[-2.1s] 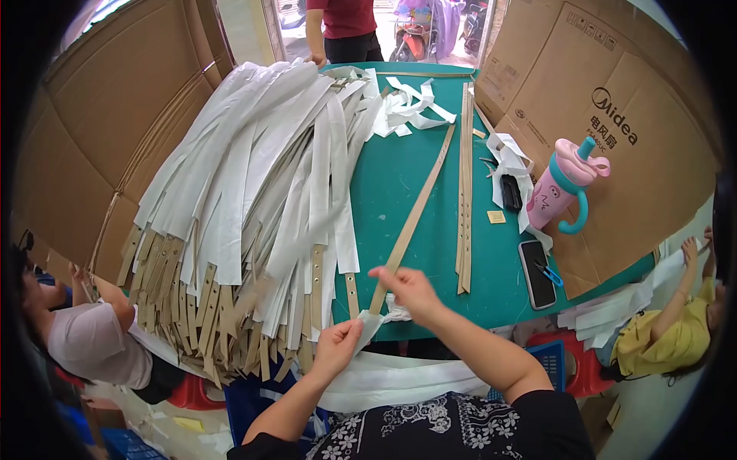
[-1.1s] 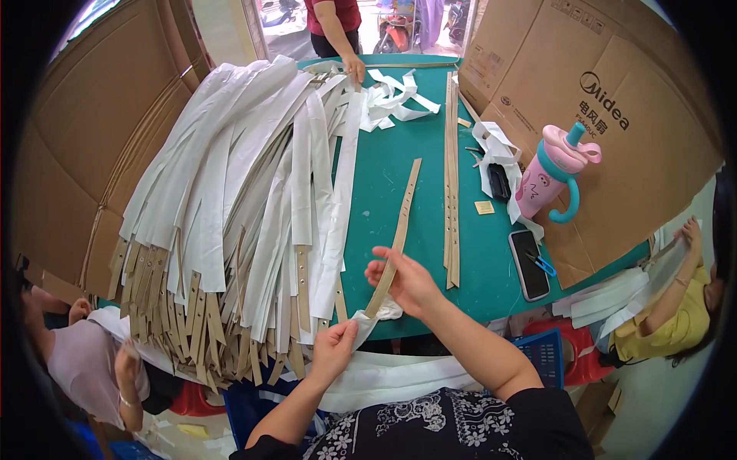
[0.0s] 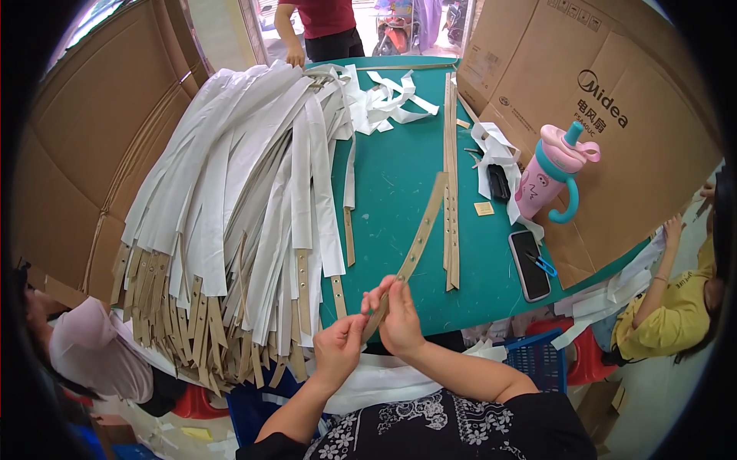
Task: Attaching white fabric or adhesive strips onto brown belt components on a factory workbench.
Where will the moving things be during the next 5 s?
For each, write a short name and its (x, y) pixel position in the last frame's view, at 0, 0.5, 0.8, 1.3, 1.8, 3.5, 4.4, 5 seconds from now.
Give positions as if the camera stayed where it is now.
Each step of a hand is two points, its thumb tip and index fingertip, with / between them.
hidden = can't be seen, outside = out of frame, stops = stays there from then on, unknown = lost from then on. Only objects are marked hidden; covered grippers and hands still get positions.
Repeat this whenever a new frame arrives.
tan belt with eyelets: (403, 276) (400, 294) (418, 296) (503, 319) hidden hidden hidden hidden
white fabric sleeve: (357, 354) (361, 340) (372, 336) (429, 356) (423, 371) hidden hidden hidden
tan belt with eyelets: hidden hidden hidden hidden hidden (439, 188) (449, 205) (445, 210)
white fabric sleeve: hidden hidden hidden hidden hidden (190, 343) (381, 345) (386, 346)
left hand: (361, 320)/(365, 323) (358, 332)/(354, 332) (367, 328)/(364, 327) (383, 376)/(376, 368) (386, 324)/(384, 317) unknown
right hand: (400, 282)/(383, 286) (410, 289)/(390, 284) (436, 266)/(416, 266) (479, 330)/(482, 314) (497, 348)/(501, 352) (425, 293)/(419, 292) (426, 308)/(427, 300) (419, 312)/(422, 302)

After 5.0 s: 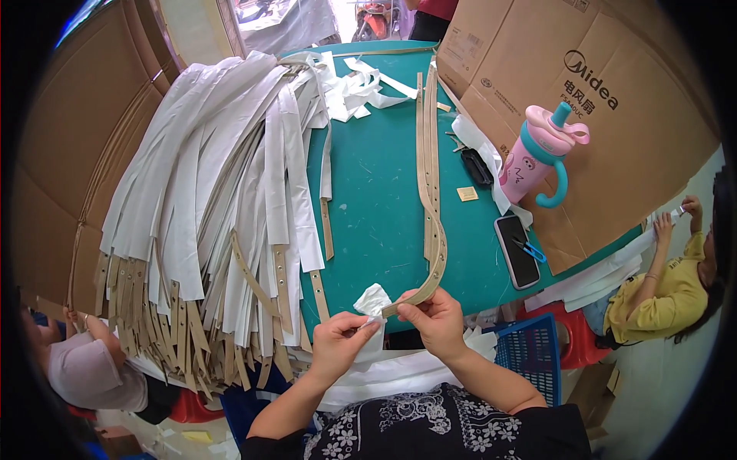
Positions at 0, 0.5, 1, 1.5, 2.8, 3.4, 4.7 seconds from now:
tan belt with eyelets: (425, 198) (415, 202) (383, 197) (372, 220) (381, 235) (372, 254) (387, 278)
white fabric sleeve: (370, 343) (361, 340) (329, 343) (328, 338) (343, 334) (345, 331) (364, 314)
left hand: (374, 327)/(373, 323) (364, 320)/(370, 333) (339, 302)/(351, 315) (338, 296)/(348, 308) (339, 322)/(347, 333) (343, 320)/(347, 330) (357, 295)/(365, 303)
right hand: (401, 308)/(405, 297) (389, 280)/(376, 287) (355, 266)/(354, 270) (344, 279)/(338, 283) (383, 220)/(373, 229) (380, 228)/(364, 234) (367, 296)/(352, 291)

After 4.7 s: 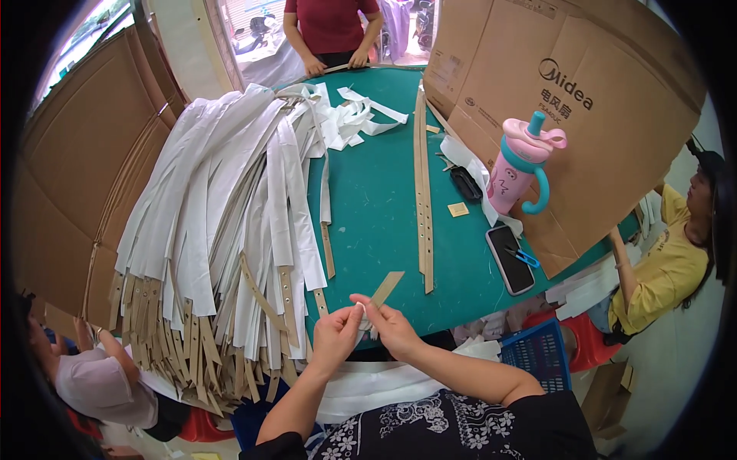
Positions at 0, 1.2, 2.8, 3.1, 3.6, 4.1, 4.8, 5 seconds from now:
white fabric sleeve: (472, 167) (475, 168) (338, 358) (354, 389) (395, 364) (391, 354) (363, 360) (359, 357)
left hand: (356, 308)/(365, 316) (450, 290)/(445, 284) (232, 451)/(223, 453) (334, 348)/(332, 336) (371, 320)/(367, 310) (371, 318)/(361, 314) (380, 331)/(378, 339) (379, 328)/(377, 334)
right hand: (365, 308)/(352, 305) (482, 225)/(493, 226) (377, 294)/(381, 298) (378, 367)/(384, 359) (413, 339)/(416, 340) (408, 330)/(412, 332) (425, 263)/(441, 263) (435, 261)/(442, 268)

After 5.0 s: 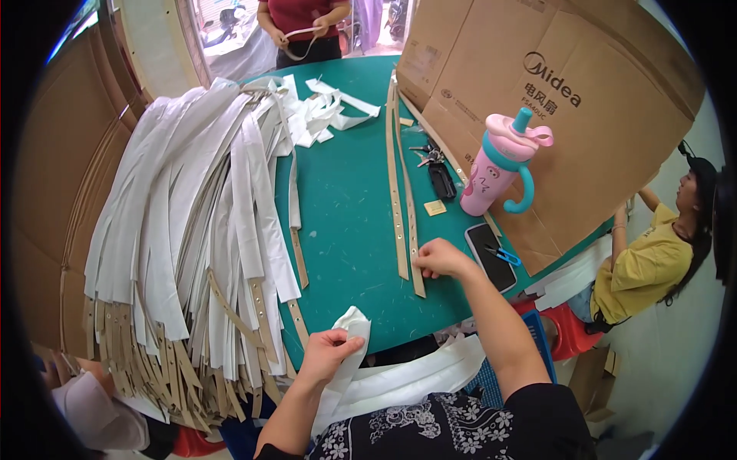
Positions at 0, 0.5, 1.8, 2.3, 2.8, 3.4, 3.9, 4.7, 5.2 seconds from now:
tan belt with eyelets: (409, 195) (401, 212) (366, 221) (360, 246) (363, 248) (360, 253) (342, 267) (356, 278) (363, 254)
white fabric sleeve: (342, 374) (359, 351) (319, 381) (321, 369) (334, 364) (327, 356) (330, 351) (323, 362) (334, 362)
left hand: (360, 339)/(359, 345) (362, 351)/(359, 351) (322, 348)/(335, 354) (319, 353)/(332, 363) (330, 354)/(337, 362) (324, 349)/(335, 353) (323, 340)/(333, 345) (317, 357)/(323, 362) (323, 355)/(326, 359)
right hand: (414, 264)/(421, 271) (384, 289)/(380, 284) (348, 258)/(338, 270) (353, 247)/(345, 257) (365, 248)/(350, 262) (360, 246)/(343, 251) (337, 291)/(318, 304) (360, 235)/(345, 242) (373, 231)/(356, 245)

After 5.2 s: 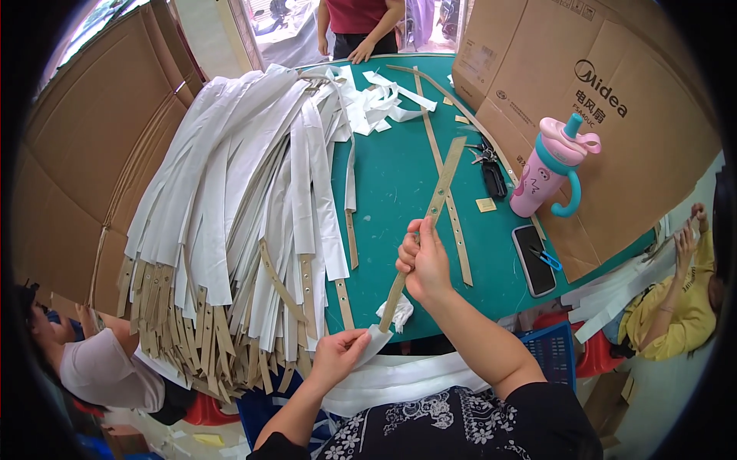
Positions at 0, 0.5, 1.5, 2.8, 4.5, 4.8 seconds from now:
tan belt with eyelets: (419, 239) (423, 234) (491, 300) hidden hidden hidden
white fabric sleeve: (373, 344) (352, 335) (418, 336) hidden hidden hidden
white fabric sleeve: hidden hidden hidden hidden (416, 235) (400, 249)
small crumpled white cloth: (398, 312) (398, 312) (398, 312) (385, 298) stops
left hand: (364, 336)/(365, 340) (352, 315)/(353, 317) (400, 349)/(391, 343) (390, 311)/(389, 309) (442, 322)/(452, 316) (449, 351)/(456, 341)
right hand: (430, 218)/(413, 230) (416, 246)/(388, 256) (457, 308)/(452, 297) (481, 228)/(484, 229) (402, 226)/(403, 235) (390, 235)/(396, 244)

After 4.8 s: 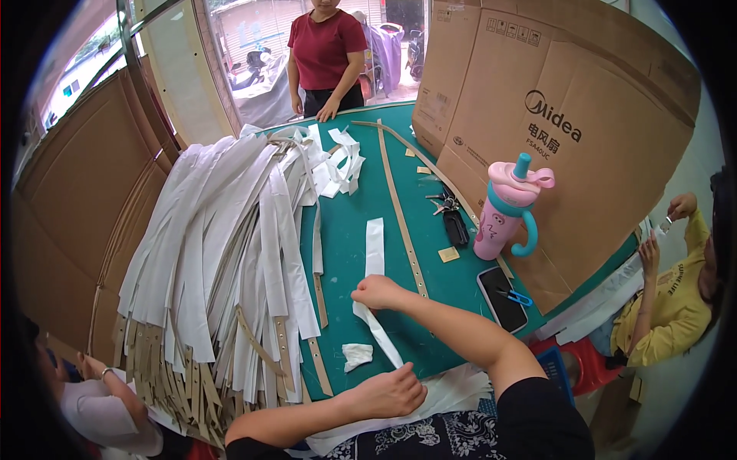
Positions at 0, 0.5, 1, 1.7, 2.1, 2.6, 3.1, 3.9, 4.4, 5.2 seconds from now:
tan belt with eyelets: (402, 224) (402, 224) (395, 229) (410, 255) (397, 264) (392, 268) (391, 276) (356, 283) (357, 289) (362, 299)
white fabric sleeve: (363, 308) (309, 329) hidden (370, 379) (360, 384) (362, 380) (354, 388) (322, 422) (317, 419) (336, 398)
left hand: (415, 398)/(422, 388) (283, 375)/(288, 359) unknown
right hand: (355, 295)/(363, 302) (369, 288)/(387, 277) (407, 295)/(411, 300) (432, 318)/(426, 325) (392, 332)/(392, 328) (374, 345)/(376, 340) (364, 322)/(359, 328) (336, 352)/(336, 354) (339, 340)/(343, 346) (341, 345)/(341, 350)

